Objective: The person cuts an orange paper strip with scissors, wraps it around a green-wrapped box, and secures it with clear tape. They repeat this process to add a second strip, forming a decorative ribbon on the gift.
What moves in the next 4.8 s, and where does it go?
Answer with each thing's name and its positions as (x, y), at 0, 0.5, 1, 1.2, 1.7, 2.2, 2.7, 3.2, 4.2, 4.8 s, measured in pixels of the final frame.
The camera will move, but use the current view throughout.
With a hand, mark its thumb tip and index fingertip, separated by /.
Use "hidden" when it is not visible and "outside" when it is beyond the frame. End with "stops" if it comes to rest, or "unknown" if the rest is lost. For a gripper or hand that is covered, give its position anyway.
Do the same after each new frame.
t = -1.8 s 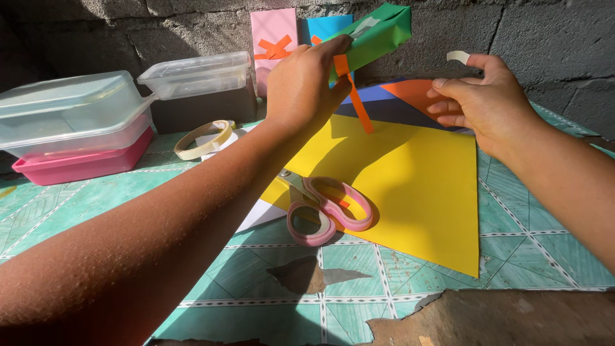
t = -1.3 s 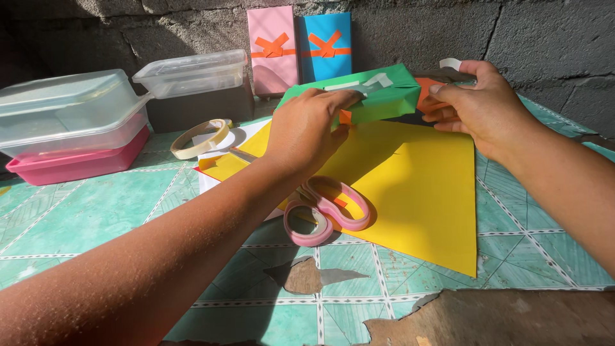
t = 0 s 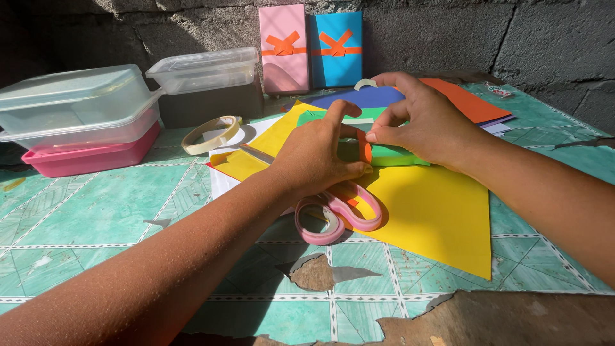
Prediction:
green wrapped box: (370, 137) (373, 143) (373, 143) (372, 143) (367, 141) (367, 140) (363, 142) (361, 141) (353, 133) (328, 75)
orange paper strip: (365, 149) (368, 143) (368, 145) (367, 155) (363, 159) (363, 159) (361, 159) (360, 158) (346, 154) (347, 64)
small piece of tape: (364, 84) (363, 83) (359, 86) (358, 96) (367, 100) (367, 128) (362, 131) (363, 133) hidden hidden
left hand: (365, 174)/(356, 116) (363, 169)/(351, 115) (362, 170)/(350, 115) (363, 175)/(351, 122) (365, 175)/(361, 152) (364, 178)/(362, 154) (364, 178)/(360, 157) (363, 174)/(360, 153) (360, 175)/(362, 132) (314, 71)/(317, 76)
right hand: (370, 137)/(373, 88) (365, 116)/(372, 84) (371, 129)/(369, 90) (370, 140)/(367, 99) (368, 115)/(371, 101) (365, 140)/(376, 139) (362, 147)/(374, 140) (362, 138)/(366, 123) (417, 91)/(414, 99) (420, 68)/(408, 77)

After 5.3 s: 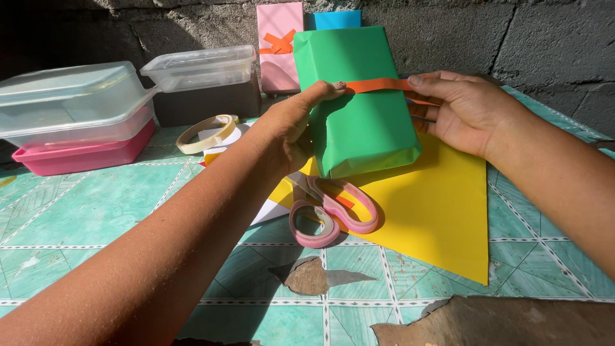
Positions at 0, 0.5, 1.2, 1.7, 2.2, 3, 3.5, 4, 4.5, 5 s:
green wrapped box: (357, 100) (356, 106) (355, 95) (359, 90) (357, 75) (357, 125) stops
orange paper strip: (375, 85) (371, 90) (363, 77) (368, 69) (366, 97) (359, 142) stops
small piece of tape: hidden hidden hidden hidden (362, 61) (357, 111) stops
roll of masking tape: (208, 134) (208, 134) (208, 134) (208, 134) (208, 134) (208, 134) (208, 134) (208, 134) (208, 134) (228, 137)
left hand: (338, 87)/(347, 95) (336, 88)/(351, 100) (320, 81)/(339, 95) (315, 75)/(334, 85) (362, 89)/(367, 89) (344, 127)/(341, 117) (350, 134)/(349, 131) (352, 128)/(347, 129) (352, 127)/(348, 132) (238, 114)/(233, 115)
right hand: (417, 76)/(410, 81) (416, 82)/(404, 86) (416, 75)/(404, 74) (422, 70)/(397, 68) (383, 91)/(381, 84) (366, 133)/(365, 133) (366, 129)/(368, 132) (361, 129)/(368, 130) stops

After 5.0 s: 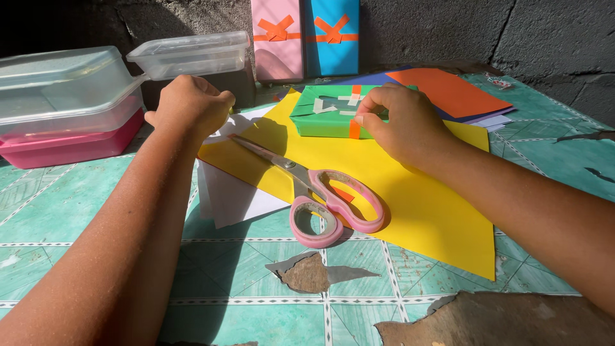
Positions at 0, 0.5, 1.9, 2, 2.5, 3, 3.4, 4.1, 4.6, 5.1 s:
orange paper strip: (355, 129) (352, 143) stops
roll of masking tape: (217, 127) (228, 45) (345, 73) (350, 74) (300, 93) (238, 93) (241, 115) (239, 92) (251, 125) (277, 144)
pink-handled scissors: (316, 188) (316, 188) (316, 188) (316, 188) (316, 188) (319, 194) (347, 161) (431, 100) (393, 99) (394, 105)
left hand: (229, 104)/(223, 105) (211, 14)/(212, 1) (277, 52)/(288, 59) (273, 47)/(286, 53) (240, 61)/(245, 65) (218, 38)/(216, 26) (210, 42)/(214, 45) (181, 21)/(184, 22) (235, 45)/(237, 46) (259, 57)/(263, 60)
right hand: (362, 119)/(366, 118) (361, 99)/(363, 85) (375, 64)/(363, 53) (377, 65)/(367, 53) (334, 125)/(332, 116) (333, 226)/(347, 199) (358, 175)/(378, 167) (460, 113)/(443, 98) (428, 112)/(406, 107) (430, 114)/(405, 100)

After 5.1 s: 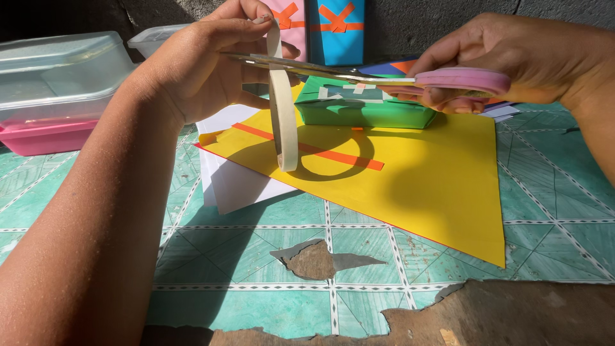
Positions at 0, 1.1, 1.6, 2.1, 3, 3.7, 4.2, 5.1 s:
orange paper strip: (358, 129) (358, 129) (358, 129) (358, 129) (358, 129) (365, 68) (363, 70) (360, 110)
roll of masking tape: (283, 117) (214, 131) stops
pink-handled scissors: (404, 83) (358, 100) (333, 150) (330, 143) stops
small piece of tape: hidden (215, 13) outside (382, 41) (367, 57) (374, 34) (377, 39) (351, 46)
left hand: (263, 26)/(267, 31) (195, 8)/(203, 13) outside/(249, 1) (353, 46)/(366, 43) (360, 144)/(353, 129) (352, 126)/(350, 114) (358, 130)/(355, 119) (355, 114)/(355, 107)
right hand: (442, 89)/(415, 77) (376, 115)/(375, 118) (330, 143)/(336, 120) (402, 45)/(403, 44) (384, 118)/(381, 59) (382, 89)/(388, 36) (383, 98)/(387, 38) (364, 115)/(364, 51)

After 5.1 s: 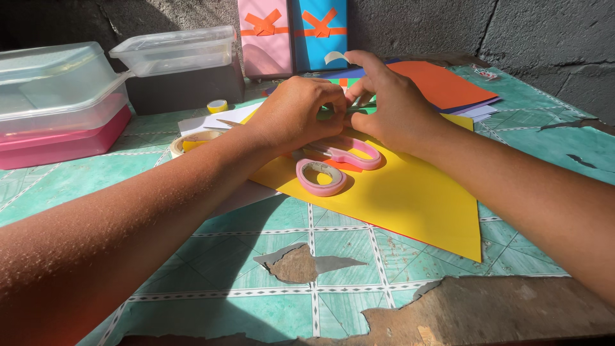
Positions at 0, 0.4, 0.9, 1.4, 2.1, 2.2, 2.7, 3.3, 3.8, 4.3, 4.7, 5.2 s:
small piece of tape: (335, 57) (341, 56) (345, 72) (349, 96) (347, 100) (347, 100) (344, 106) stops
left hand: (341, 122)/(341, 116) (334, 123)/(338, 113) (335, 113)/(336, 113) (338, 116)/(330, 111) (336, 115)/(336, 108) (338, 116)/(332, 107) (343, 125)/(333, 111) (341, 125)/(328, 109) stops
right hand: (350, 123)/(348, 62) (350, 116)/(354, 59) (356, 102)/(356, 73) (351, 107)/(358, 99) (344, 115)/(358, 103) (345, 115)/(358, 102) (343, 107)/(352, 106) (346, 113)/(351, 105) (344, 112)/(353, 103) (348, 109)/(357, 104) stops

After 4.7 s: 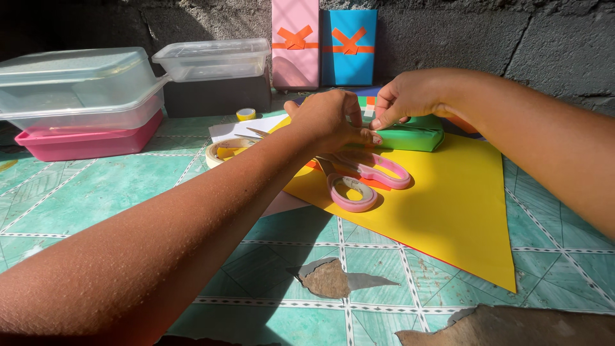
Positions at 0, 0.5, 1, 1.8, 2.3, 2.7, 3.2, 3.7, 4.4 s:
green wrapped box: (377, 125) (377, 125) (377, 125) (378, 117) (379, 71) (386, 69) (366, 61) (405, 105) (404, 108)
orange paper strip: (370, 141) (370, 141) (371, 143) (371, 134) (374, 38) (380, 91) (366, 38) (392, 92) (398, 103)
small piece of tape: (369, 111) (369, 111) (370, 108) (370, 105) (373, 59) (369, 57) hidden hidden hidden
small piece of tape: (373, 130) (371, 129) (371, 130) (372, 124) (376, 99) (380, 77) hidden hidden hidden
left hand: (378, 144)/(353, 129) (377, 148)/(353, 129) (379, 148)/(353, 131) (350, 103)/(311, 122) (349, 122)/(310, 65) (347, 110)/(341, 69) (341, 72)/(349, 89) (331, 78)/(325, 79) (300, 68)/(300, 96)
right hand: (375, 132)/(384, 124) (374, 130)/(383, 124) (371, 129)/(384, 121) (435, 93)/(443, 115) (450, 68)/(450, 72) (468, 49)/(447, 68) (417, 82)/(403, 86) (454, 82)/(449, 88) (346, 195)/(352, 165)

